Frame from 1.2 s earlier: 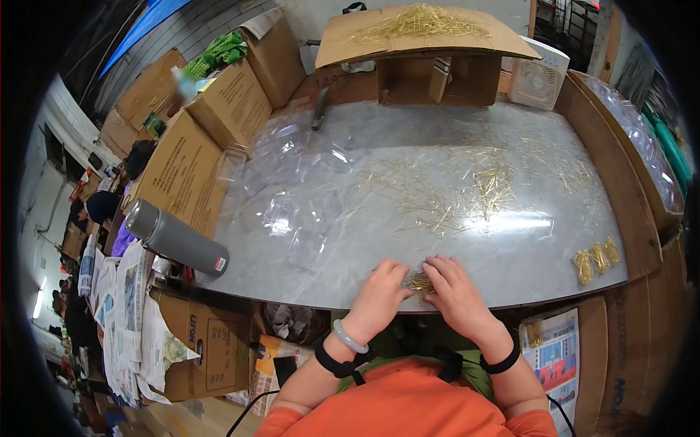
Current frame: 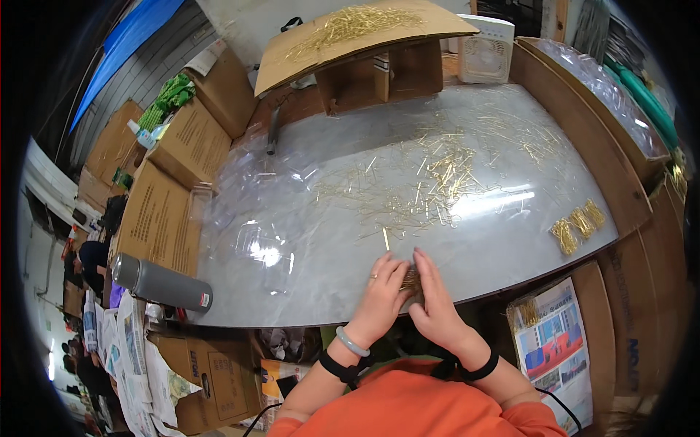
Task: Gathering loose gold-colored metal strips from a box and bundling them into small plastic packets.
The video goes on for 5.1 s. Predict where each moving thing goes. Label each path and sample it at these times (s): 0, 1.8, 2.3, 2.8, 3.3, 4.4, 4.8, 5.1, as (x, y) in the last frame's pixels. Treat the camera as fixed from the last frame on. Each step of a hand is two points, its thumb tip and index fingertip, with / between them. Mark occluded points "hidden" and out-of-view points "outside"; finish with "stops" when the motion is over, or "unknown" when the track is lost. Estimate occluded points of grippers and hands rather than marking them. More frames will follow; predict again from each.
bunch of gold metal strips: (411, 281) (404, 285) (406, 285) (402, 287) (398, 290) (384, 291) (389, 285) (389, 284)
left hand: (409, 294)/(407, 262) (399, 300)/(394, 268) (410, 308)/(398, 269) (404, 305)/(398, 274) (397, 304)/(392, 277) (383, 304)/(376, 274) (386, 299)/(385, 265) (391, 296)/(394, 264)
right hand: (419, 296)/(420, 253) (416, 297)/(408, 268) (426, 302)/(428, 291) (423, 287)/(416, 283) (406, 305)/(408, 261) (400, 300)/(390, 276) (405, 295)/(398, 275) (414, 293)/(398, 280)

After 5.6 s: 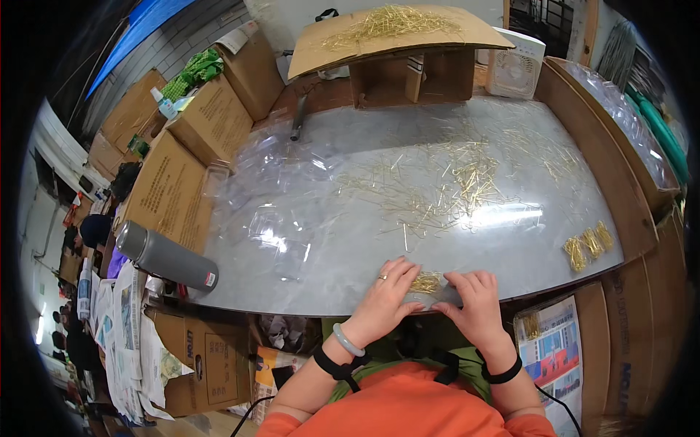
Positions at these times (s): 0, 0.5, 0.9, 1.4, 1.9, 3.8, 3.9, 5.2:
bunch of gold metal strips: (424, 283) (422, 287) (415, 284) (402, 290) (408, 284) (394, 322) (392, 328) (413, 286)
small clear plastic packet: (291, 260) (291, 260) (291, 260) (291, 260) (291, 260) (387, 328) (388, 330) (412, 287)
left hand: (419, 303)/(418, 267) (419, 300)/(422, 271) (411, 296)/(414, 260) (407, 302)/(405, 252) (402, 297)/(404, 270) (368, 318)/(397, 317) (368, 319)/(397, 318) (412, 300)/(403, 265)
right hand: (439, 306)/(449, 276) (442, 291)/(438, 282) (418, 298)/(419, 271) (421, 297)/(416, 278) (423, 296)/(421, 278) (421, 316)/(408, 307) (418, 326)/(403, 318) (433, 298)/(435, 274)

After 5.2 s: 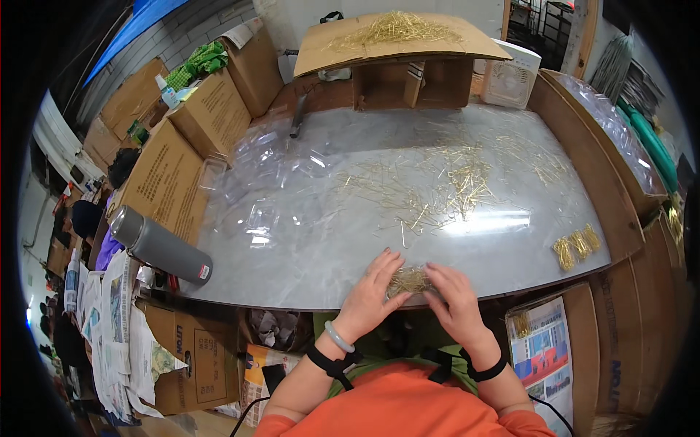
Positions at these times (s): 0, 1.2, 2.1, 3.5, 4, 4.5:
bunch of gold metal strips: (409, 281) (408, 270) (403, 281) (390, 282) (406, 280) (350, 264)
small clear plastic packet: (410, 281) (412, 272) (405, 279) (391, 282) (406, 276) (350, 262)
small bunch of gold metal strips: hidden hidden hidden (414, 217) (414, 217) (406, 252)
left hand: (408, 294)/(400, 260) (405, 284)/(397, 258) (406, 297)/(395, 269) (399, 296)/(387, 270) (400, 294)/(402, 273) (345, 277)/(342, 253)
right hand: (429, 292)/(431, 269) (436, 259)/(436, 254) (434, 273)/(434, 271) (409, 287)/(408, 273) (427, 224)/(427, 207) (412, 275)/(411, 243)

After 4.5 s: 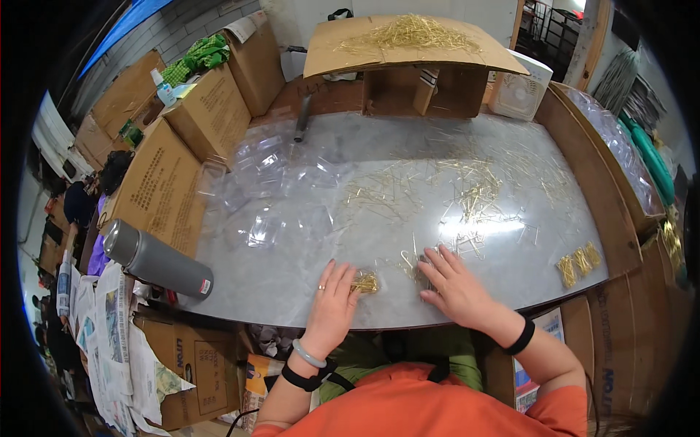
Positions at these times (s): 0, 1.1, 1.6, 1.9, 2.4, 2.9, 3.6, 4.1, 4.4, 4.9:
bunch of gold metal strips: (363, 283) (364, 261) stops
small clear plastic packet: (363, 281) (364, 260) stops
small bunch of gold metal strips: (418, 269) (426, 275) (409, 292) (414, 291) (423, 290) (426, 291) (429, 296) (424, 296) stops
left hand: (357, 294)/(354, 270) (413, 310)/(408, 282) (407, 313)/(395, 273) (412, 305)/(407, 271) (414, 302)/(411, 273) (413, 302)/(411, 276) (413, 303)/(414, 283) (423, 311)/(422, 277) (418, 314)/(423, 283) (415, 309)/(403, 268)
right hand: (423, 292)/(423, 261) (427, 297)/(436, 265) (428, 299)/(419, 284) (429, 283)/(420, 268) (446, 273)/(436, 254) (450, 269)/(441, 256) (459, 259)/(460, 239) (436, 304)/(436, 281) (424, 296)/(437, 261) (440, 310)/(447, 276)

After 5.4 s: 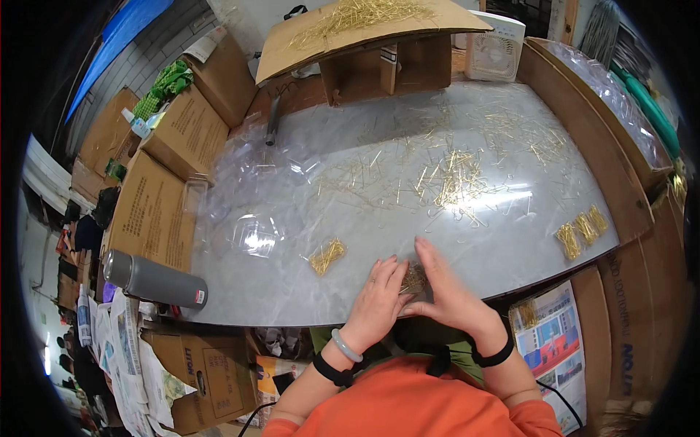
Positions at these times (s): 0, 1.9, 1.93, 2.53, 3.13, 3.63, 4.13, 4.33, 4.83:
bunch of gold metal strips: (326, 256) (326, 256) (326, 256) (326, 256) (326, 256) (326, 256) (325, 273) (365, 348) (372, 346)
small clear plastic packet: (326, 255) (326, 255) (326, 255) (326, 255) (326, 255) (326, 255) (327, 270) (366, 346) (375, 344)
small bunch of gold metal strips: (412, 280) (408, 283) (405, 285) (390, 285) (398, 283) (403, 278) (404, 281) (401, 285) (378, 337)
left hand: (408, 296)/(405, 263) (394, 300)/(400, 264) (393, 299)/(400, 264) (387, 309)/(377, 273) (391, 296)/(385, 284) (368, 287)/(362, 274) (309, 277)/(315, 282) (346, 346)/(350, 351) (368, 338)/(372, 342)
right hand: (407, 304)/(414, 247) (419, 294)/(412, 260) (414, 297)/(407, 263) (414, 293)/(406, 270) (420, 290)/(409, 270) (422, 287)/(412, 269) (423, 286)/(413, 271) (420, 291)/(409, 275) (399, 344)/(382, 329)

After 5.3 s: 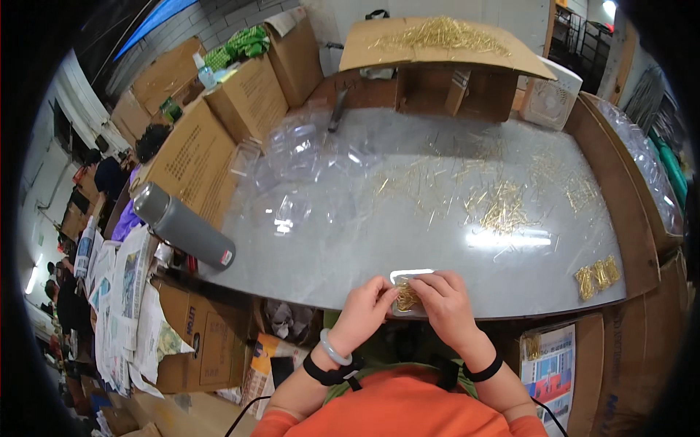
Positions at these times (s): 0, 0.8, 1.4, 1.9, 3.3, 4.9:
bunch of gold metal strips: (408, 295) (422, 287) (428, 285) (424, 286) (413, 286) (405, 283)
small clear plastic packet: (411, 293) (423, 288) (427, 286) (424, 286) (413, 287) (405, 282)
left hand: (397, 297)/(391, 296) (412, 302)/(410, 269) (414, 306)/(420, 276) (412, 308)/(416, 278) (379, 287)/(380, 248) (402, 299)/(405, 272)
right hand: (423, 297)/(414, 283) (439, 296)/(444, 272) (443, 283)/(449, 266) (435, 289)/(438, 269) (402, 305)/(416, 270) (427, 292)/(432, 263)

